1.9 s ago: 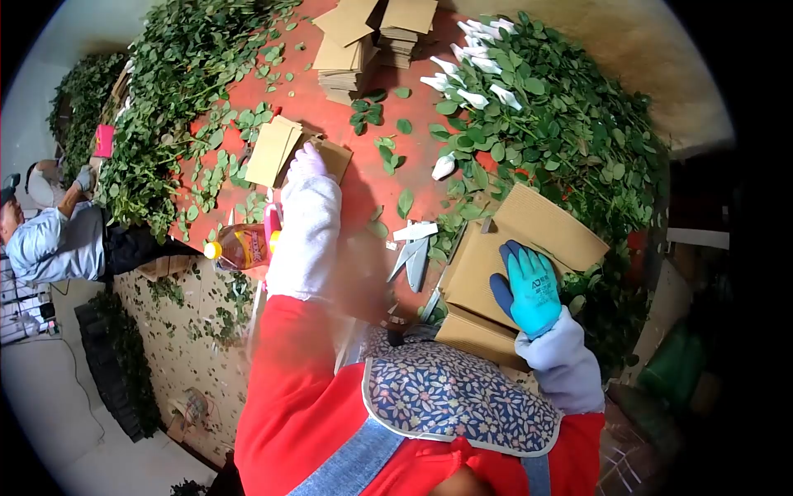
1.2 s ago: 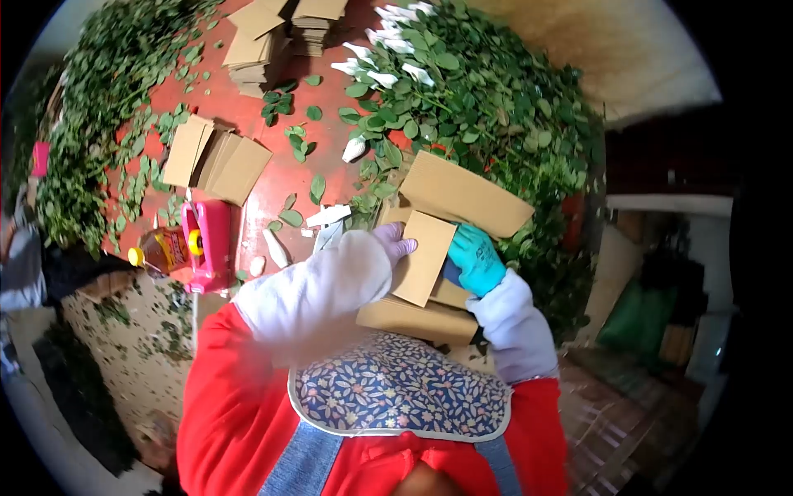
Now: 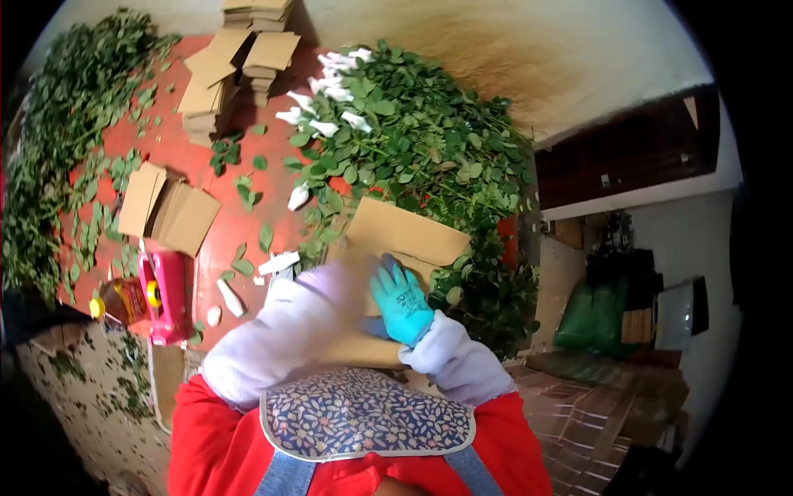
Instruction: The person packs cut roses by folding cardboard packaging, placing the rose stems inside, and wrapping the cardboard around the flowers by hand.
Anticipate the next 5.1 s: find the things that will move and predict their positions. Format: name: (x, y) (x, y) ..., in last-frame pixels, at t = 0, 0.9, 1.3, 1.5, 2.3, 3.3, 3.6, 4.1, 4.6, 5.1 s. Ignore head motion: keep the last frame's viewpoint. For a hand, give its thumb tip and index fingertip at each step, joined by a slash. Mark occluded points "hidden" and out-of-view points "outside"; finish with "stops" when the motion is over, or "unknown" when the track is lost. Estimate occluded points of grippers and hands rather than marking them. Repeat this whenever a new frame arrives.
pair of white-capped roses: hidden (382, 139) (483, 116) (485, 232) (517, 277) (413, 315) (398, 322) (412, 321) stops
left hand: (351, 296)/(351, 279) (349, 294)/(356, 277) (354, 297)/(363, 283) (388, 316)/(388, 287) (348, 288)/(359, 278) (369, 326)/(373, 277) (370, 324)/(374, 281) (370, 317)/(362, 307) (363, 312)/(355, 310) (357, 318)/(359, 308)
right hand: (365, 321)/(369, 272) (403, 148)/(400, 142) (503, 137)/(492, 121) (491, 265)/(476, 209) (550, 333)/(551, 294) (444, 309)/(436, 296) (425, 319)/(415, 308) (460, 219)/(462, 200) (430, 118)/(425, 113) (392, 140)/(387, 131)

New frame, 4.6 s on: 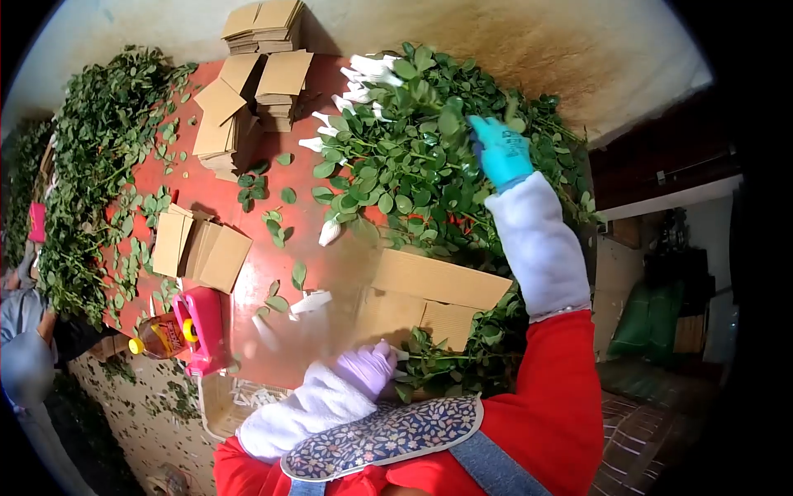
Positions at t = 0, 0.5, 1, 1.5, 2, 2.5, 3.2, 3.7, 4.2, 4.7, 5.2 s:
white-capped rose stem: hidden (416, 141) (465, 209) (454, 336) (442, 335) (441, 334) (439, 355) stops
white-capped rose stem: hidden hidden hidden hidden hidden hidden (367, 158) (412, 171) (432, 149) (432, 163) (599, 360)
left hand: (392, 359)/(384, 356) (384, 367)/(387, 356) (387, 375)/(386, 360) (385, 374)/(391, 353) (388, 376)/(395, 345) (391, 379)/(407, 340) (385, 356)/(398, 333) (389, 356)/(397, 332) (387, 365)/(396, 336) (390, 349)/(395, 319) (387, 369)/(398, 339)
right hand: (467, 135)/(462, 129) (429, 159)/(423, 149) (541, 237)/(534, 212) (494, 356)/(484, 352) (488, 342)/(481, 330) (478, 347)/(475, 342) (381, 187)/(388, 178) (438, 155)/(428, 152) (444, 158)/(436, 137) (467, 156)/(452, 150) (608, 427)/(648, 390)

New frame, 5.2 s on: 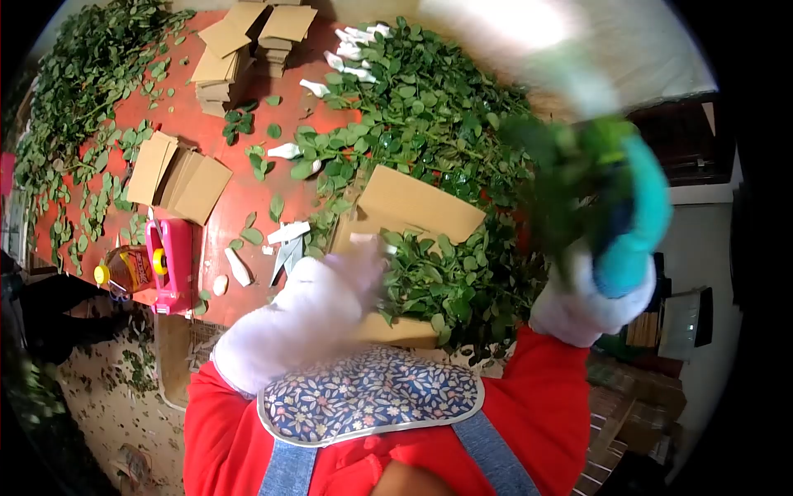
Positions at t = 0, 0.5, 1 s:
white-capped rose stem: (582, 136) (420, 242) (407, 241)
right hand: (610, 202)/(620, 144) (441, 260)/(436, 243) (406, 250)/(407, 234)

